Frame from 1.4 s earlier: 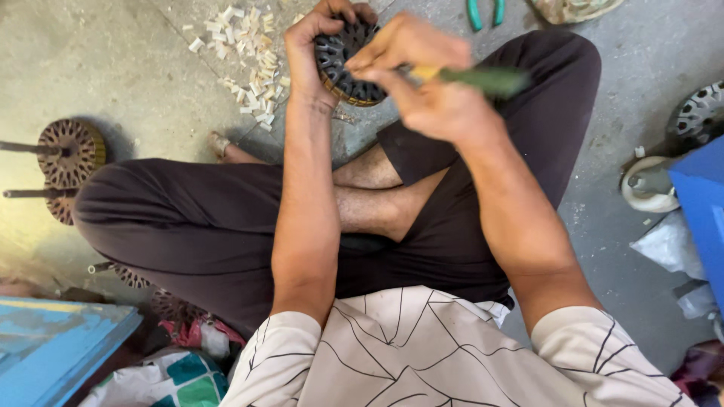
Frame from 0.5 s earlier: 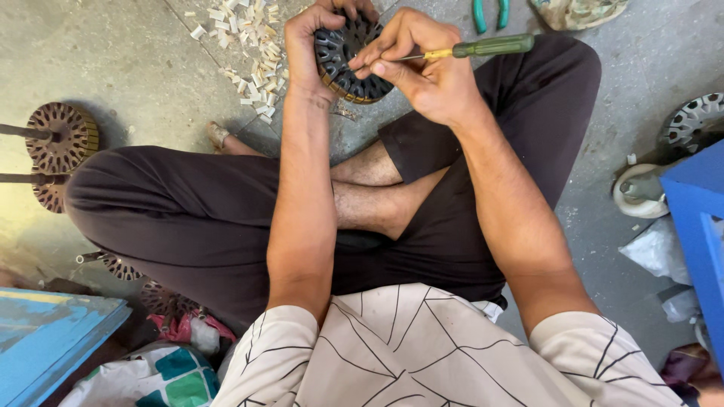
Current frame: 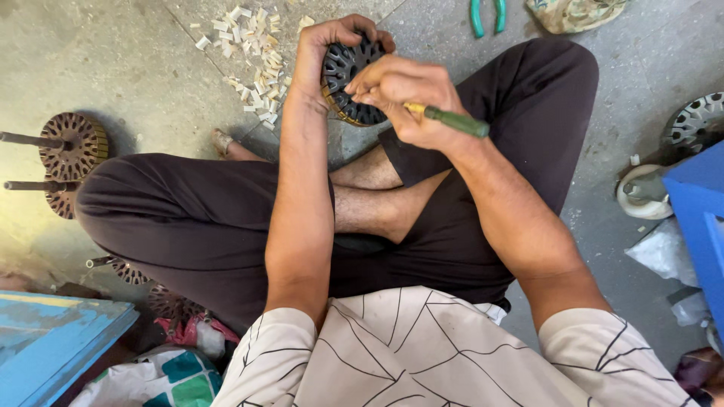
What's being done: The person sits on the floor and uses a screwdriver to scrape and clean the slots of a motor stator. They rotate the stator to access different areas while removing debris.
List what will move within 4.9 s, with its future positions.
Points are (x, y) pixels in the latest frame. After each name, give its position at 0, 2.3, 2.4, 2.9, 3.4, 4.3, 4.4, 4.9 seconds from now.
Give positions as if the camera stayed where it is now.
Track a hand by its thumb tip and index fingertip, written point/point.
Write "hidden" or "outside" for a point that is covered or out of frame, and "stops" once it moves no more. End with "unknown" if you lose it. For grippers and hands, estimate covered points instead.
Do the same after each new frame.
black slotted motor stator: (356, 79) hidden hidden hidden (344, 39) (330, 48) stops
green and yellow handled screwdriver: (428, 112) (393, 134) (395, 119) (472, 78) (405, 80) (374, 85) (379, 72) (370, 90)
right hand: (365, 91)/(377, 104) (345, 84)/(366, 95) (352, 82)/(365, 88) (390, 69)/(399, 67) (353, 63)/(365, 68) (341, 71)/(349, 74) (339, 69)/(349, 72) (340, 78)/(345, 81)

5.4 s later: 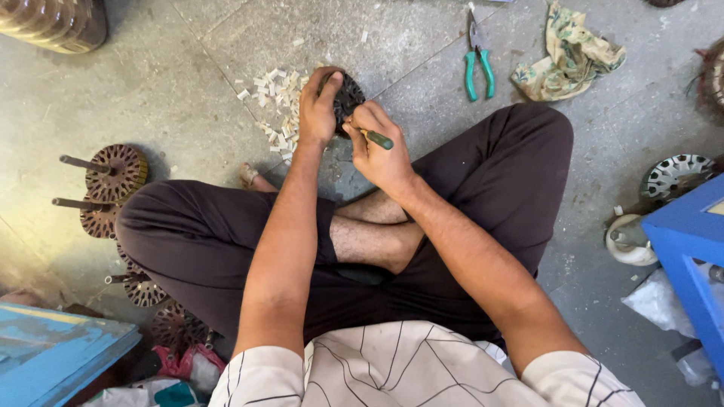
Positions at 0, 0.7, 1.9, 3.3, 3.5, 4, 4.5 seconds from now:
green and yellow handled screwdriver: (368, 133) (402, 138) (424, 107) (372, 162) (414, 122) (362, 156) (407, 109)
left hand: (337, 76)/(340, 73) (339, 83)/(341, 72) (341, 87)/(338, 79) (334, 88)/(331, 81) stops
right hand: (350, 125)/(356, 127) (365, 124)/(376, 132) (375, 111)/(387, 112) (361, 135)/(359, 134) (369, 113)/(378, 120) (359, 129)/(358, 125) (366, 109)/(378, 114)

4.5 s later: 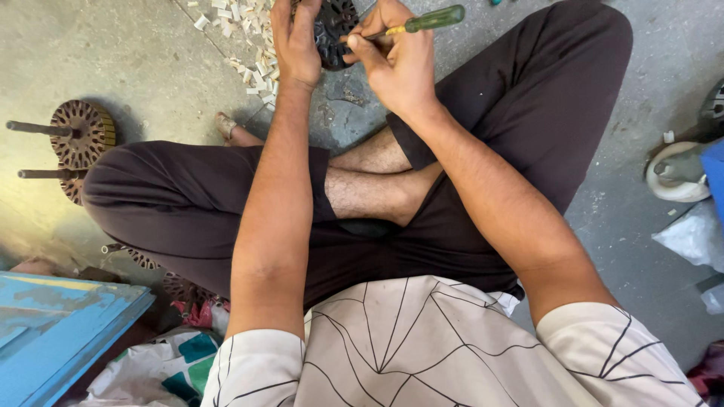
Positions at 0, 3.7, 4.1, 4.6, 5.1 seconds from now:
black slotted motor stator: (335, 32) hidden (329, 5) (340, 3) (340, 12)
green and yellow handled screwdriver: (406, 27) (416, 5) (367, 43) (334, 108) (390, 29)
right hand: (351, 33)/(367, 38) (349, 15)/(361, 15) (337, 35)/(349, 36) (341, 65)/(338, 62) (347, 38)/(364, 39)

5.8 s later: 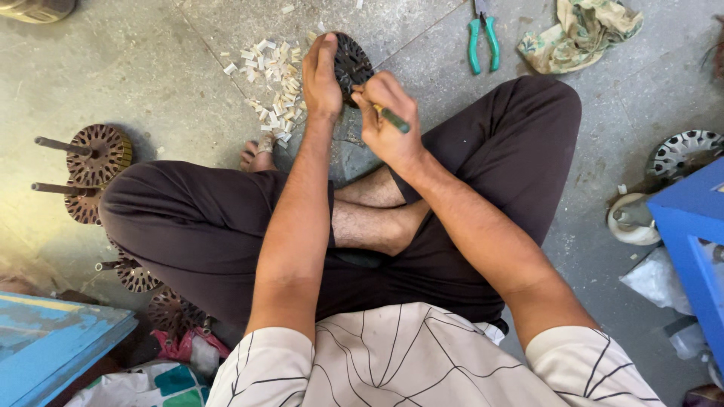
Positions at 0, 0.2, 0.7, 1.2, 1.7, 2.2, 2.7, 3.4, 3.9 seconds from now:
black slotted motor stator: (352, 68) (353, 71) (352, 70) (351, 70) (354, 79) (354, 79) (353, 83) (355, 89) (350, 85)
green and yellow handled screwdriver: (384, 112) (380, 123) (425, 90) (362, 130) (422, 82) (410, 94) (403, 77) (407, 76) (386, 117)
left hand: (328, 41)/(327, 35) (329, 41)/(327, 35) (326, 45)/(329, 35) (330, 58)/(328, 49) (327, 56)/(329, 51) (328, 59)/(326, 50) (328, 61)/(329, 55) (332, 66)/(333, 60) (326, 60)/(328, 57)
right hand: (359, 93)/(369, 97) (359, 100)/(366, 107) (374, 80)/(389, 88) (360, 110)/(356, 104) (375, 84)/(390, 88) (370, 92)/(378, 93) (365, 88)/(378, 85) (376, 87)/(386, 90) (365, 97)/(374, 99)

